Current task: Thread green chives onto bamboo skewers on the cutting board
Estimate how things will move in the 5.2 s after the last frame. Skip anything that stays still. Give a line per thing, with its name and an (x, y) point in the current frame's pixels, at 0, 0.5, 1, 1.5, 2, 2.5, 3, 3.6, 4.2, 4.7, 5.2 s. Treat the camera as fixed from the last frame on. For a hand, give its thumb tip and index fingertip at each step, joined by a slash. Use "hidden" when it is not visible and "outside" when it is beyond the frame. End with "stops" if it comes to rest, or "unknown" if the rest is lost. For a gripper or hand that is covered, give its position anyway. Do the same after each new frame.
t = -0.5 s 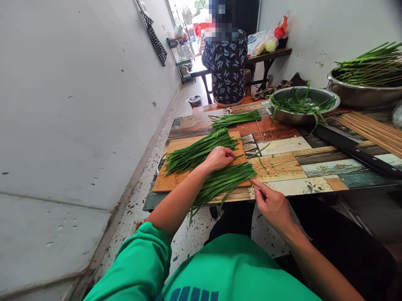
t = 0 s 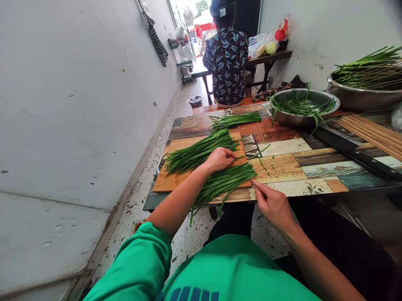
single green chive: hidden hidden hidden hidden hidden hidden hidden hidden (240, 153) (239, 154) (218, 163)
left hand: (232, 160)/(236, 159) (232, 159)/(237, 158) (232, 159)/(237, 157) (232, 160)/(237, 158) (230, 155)/(234, 155) (223, 150)/(220, 147) (218, 142)/(217, 140) (227, 146)/(229, 145) (235, 156)/(237, 155) (235, 157)/(238, 155) (221, 145)/(223, 144)

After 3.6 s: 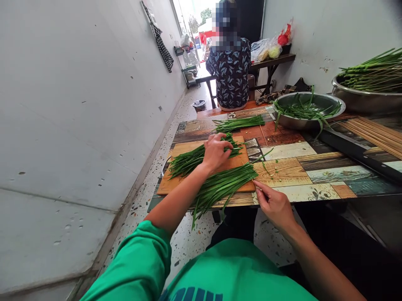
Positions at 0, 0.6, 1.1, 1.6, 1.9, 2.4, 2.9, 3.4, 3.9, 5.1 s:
single green chive: hidden (243, 156) (243, 158) (221, 166) stops
left hand: (230, 150)/(232, 149) (239, 160)/(240, 158) (238, 160)/(241, 159) (225, 149)/(227, 147) (219, 143)/(220, 141) (216, 143)/(216, 143) (217, 142)/(218, 143) (217, 140)/(217, 139) (214, 143)/(214, 142) (217, 136)/(218, 135)

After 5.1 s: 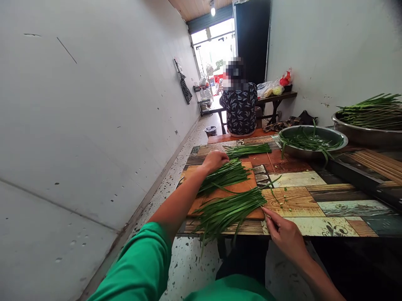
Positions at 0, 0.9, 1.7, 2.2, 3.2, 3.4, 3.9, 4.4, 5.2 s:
left hand: (227, 161)/(227, 161) (232, 168)/(233, 167) (235, 176)/(239, 176) (241, 183)/(245, 182) (244, 181)/(245, 182) stops

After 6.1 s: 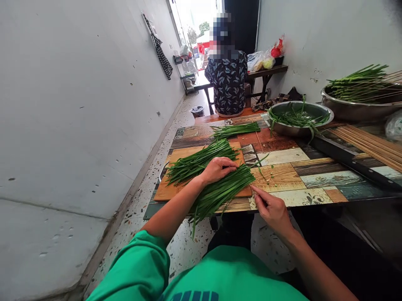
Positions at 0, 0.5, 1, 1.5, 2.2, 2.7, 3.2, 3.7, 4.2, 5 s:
bamboo skewer: (250, 185) (251, 185) (251, 184) (251, 185) (251, 184) (251, 184) (251, 183) (251, 183) (247, 182) (240, 179)
single green chive: (238, 166) (228, 159) (205, 136) hidden hidden hidden hidden hidden hidden hidden
left hand: (237, 168)/(240, 168) (227, 155)/(228, 158) (204, 137)/(205, 137) (218, 152)/(219, 151) (230, 161)/(234, 160) (235, 162)/(235, 163) (235, 162)/(236, 162) (236, 163)/(239, 164) (238, 161)/(238, 166) (234, 164)/(233, 167)
right hand: (256, 196)/(249, 186) (256, 195)/(250, 186) (256, 196)/(250, 186) (256, 195)/(250, 186) (257, 195)/(250, 186) (256, 194)/(250, 185) (256, 195)/(250, 186) (256, 194)/(250, 184) (253, 192)/(244, 184) (245, 186)/(241, 183)

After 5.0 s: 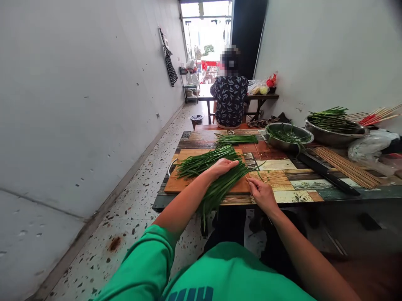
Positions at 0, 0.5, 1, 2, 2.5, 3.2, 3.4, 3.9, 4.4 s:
flat row of green chives: (226, 181) (226, 166) (222, 180) (231, 178) stops
left hand: (242, 164)/(238, 168) (208, 186)/(207, 170) (195, 182)/(196, 169) (231, 158)/(231, 159) (233, 164)/(235, 163) (236, 164)/(236, 165) stops

